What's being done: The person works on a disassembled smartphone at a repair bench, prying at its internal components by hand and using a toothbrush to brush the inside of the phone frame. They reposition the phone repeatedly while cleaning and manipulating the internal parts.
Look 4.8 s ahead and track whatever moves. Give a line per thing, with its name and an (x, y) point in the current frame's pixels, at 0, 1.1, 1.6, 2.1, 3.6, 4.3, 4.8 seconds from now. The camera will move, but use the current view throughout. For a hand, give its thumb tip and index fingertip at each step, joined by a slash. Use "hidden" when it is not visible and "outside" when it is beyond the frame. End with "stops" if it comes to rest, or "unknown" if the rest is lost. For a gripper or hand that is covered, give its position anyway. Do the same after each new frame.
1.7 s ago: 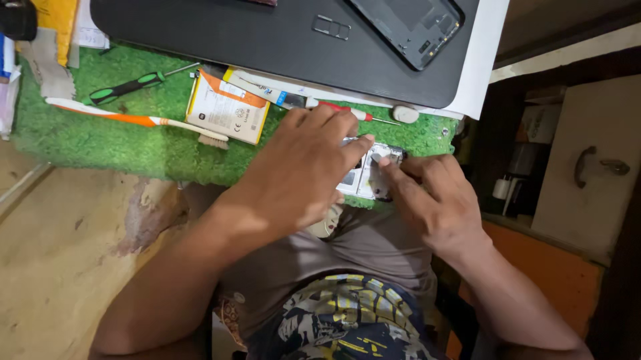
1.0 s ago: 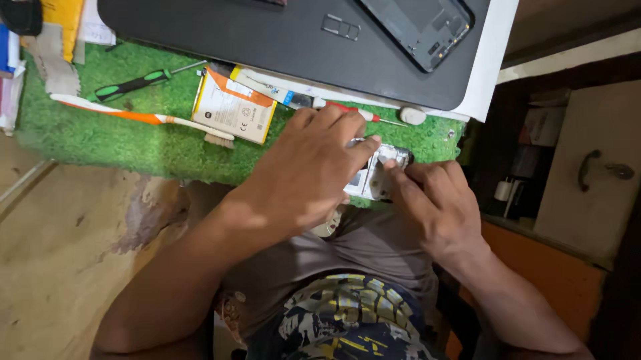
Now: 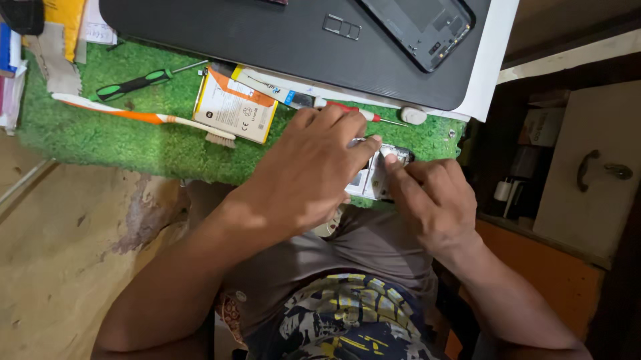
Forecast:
small metal blade with blue end: hidden hidden hidden hidden (384, 168) (379, 165) (403, 153)
right hand: (393, 170)/(390, 161) (390, 188)/(383, 167) (387, 184)/(383, 168) (387, 179)/(385, 165) (392, 189)/(389, 177) (387, 186)/(384, 172) (387, 184)/(388, 173)

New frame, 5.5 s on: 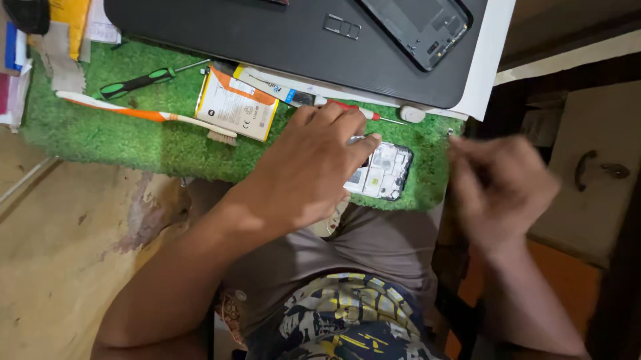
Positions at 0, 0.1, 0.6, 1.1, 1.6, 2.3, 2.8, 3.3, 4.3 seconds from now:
disassembled smartphone frame: (366, 169) (365, 169) (365, 170) (366, 173) (366, 174) (365, 176) (365, 176) (361, 177) (366, 182)
small metal blade with blue end: (436, 137) (441, 134) (394, 125) (387, 135) stops
small grey-white eraser: (412, 114) (412, 114) (412, 114) (409, 114) (397, 170) (393, 166) (387, 164) (383, 165) (387, 160)
left hand: (345, 193)/(376, 136) (344, 190)/(375, 137) (346, 187)/(377, 139) (345, 189)/(375, 144) (345, 190)/(375, 142) (345, 192)/(377, 144) (346, 187)/(377, 142) (344, 192)/(374, 143) (358, 164)/(364, 149)
right hand: (449, 149)/(457, 148) (451, 146)/(457, 136) (403, 137)/(418, 130) (416, 125)/(426, 116) (399, 182)/(399, 161) (399, 183)/(393, 164) (393, 181)/(389, 162) (386, 182)/(385, 163) (392, 170)/(392, 158)

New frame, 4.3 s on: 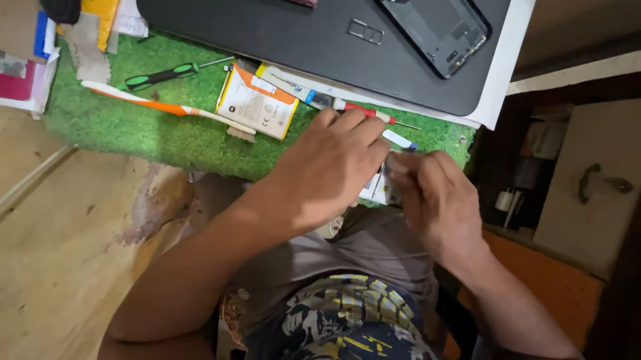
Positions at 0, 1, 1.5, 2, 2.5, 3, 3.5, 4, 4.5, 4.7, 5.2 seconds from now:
disassembled smartphone frame: (375, 185) (378, 184) (381, 181) (378, 181) (380, 178) (379, 180) (382, 180) (381, 176) (354, 164) stops
orange and white toothbrush: (169, 108) (169, 108) (169, 108) (169, 108) (169, 108) (169, 108) (169, 108) (169, 108) (138, 98) (125, 121) (451, 255)
small grey-white eraser: (397, 164) (397, 157) (397, 158) (398, 167) (404, 175) (396, 157) (403, 157) (428, 122) (404, 112) stops
left hand: (367, 167)/(373, 153) (369, 170)/(377, 150) (368, 169)/(374, 153) (365, 169)/(373, 156) (366, 169)/(373, 153) (369, 168)/(372, 155) (367, 170)/(373, 154) (364, 169)/(377, 145) (226, 120)/(223, 117) (233, 120)/(224, 119) (430, 341)/(457, 303)
right hand: (400, 175)/(401, 163) (401, 166)/(404, 152) (408, 173)/(405, 156) (420, 189)/(395, 163) (425, 196)/(403, 170) (399, 166)/(401, 151) (426, 160)/(421, 146) (426, 132)/(442, 122) (430, 135)/(419, 127) (445, 133)/(436, 124) (444, 226)/(440, 187)

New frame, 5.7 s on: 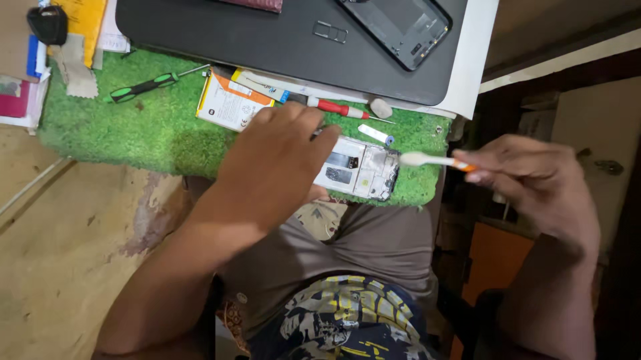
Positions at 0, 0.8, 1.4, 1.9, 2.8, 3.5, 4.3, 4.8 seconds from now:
orange and white toothbrush: (471, 167) (439, 174) (443, 167) (439, 173) (452, 167) (436, 172) (447, 166) (442, 162)
right hand: (473, 176)/(460, 159) (443, 171)/(434, 166) (459, 178)/(445, 166) (461, 186)/(439, 165) (470, 182)/(461, 173) (448, 170)/(435, 163) (455, 178)/(448, 174) (453, 169)/(439, 154)

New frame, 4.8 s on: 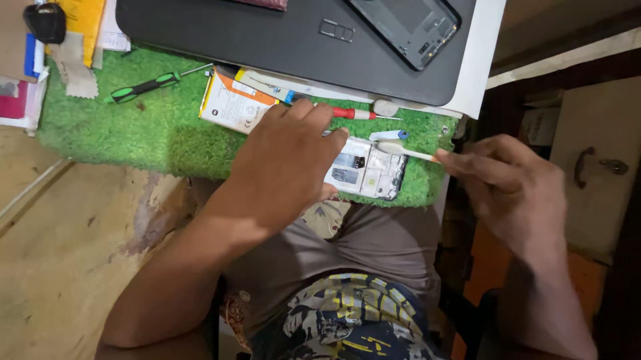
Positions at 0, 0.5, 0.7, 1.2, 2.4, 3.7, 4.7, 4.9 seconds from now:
disassembled smartphone frame: (352, 167) (351, 167) (351, 167) (350, 165) (348, 157) (345, 158) (334, 147) (334, 147)
orange and white toothbrush: (446, 161) (446, 172) (471, 173) (453, 164) (178, 101) (153, 110) stops
left hand: (334, 194)/(343, 133) (334, 194)/(344, 136) (334, 194)/(342, 135) (333, 193)/(342, 134) (166, 100)/(172, 103) (358, 192)/(365, 182) (393, 197)/(396, 183) (391, 202)/(386, 186)
right hand: (456, 168)/(443, 154) (458, 180)/(448, 167) (467, 180)/(462, 165) (460, 182)/(448, 167) (432, 162)/(434, 141) (408, 192)/(405, 184) (404, 197)/(412, 176) (401, 199)/(410, 187)

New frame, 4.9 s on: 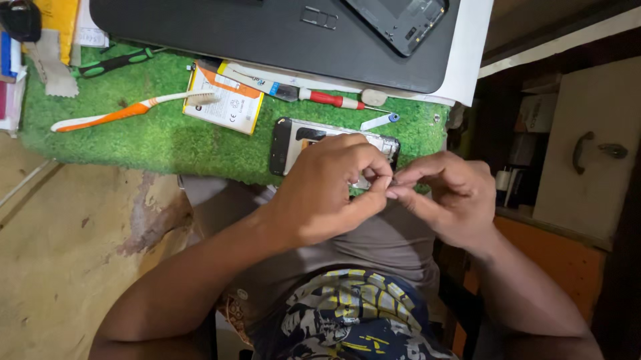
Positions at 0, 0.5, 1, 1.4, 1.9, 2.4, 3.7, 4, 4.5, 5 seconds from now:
left hand: (386, 194)/(380, 178) (385, 198)/(378, 181) (384, 192)/(380, 172) (356, 198)/(362, 183) (354, 201)/(370, 177) (353, 201)/(375, 178) (365, 195)/(376, 174) (365, 193)/(374, 175) stops
right hand: (397, 191)/(405, 179) (395, 191)/(402, 177) (411, 174)/(415, 161) (400, 190)/(398, 172) (402, 189)/(399, 168) (401, 187)/(399, 170) (405, 183)/(400, 170) (404, 181)/(398, 169) (405, 174)/(399, 166) (407, 170)/(403, 158)

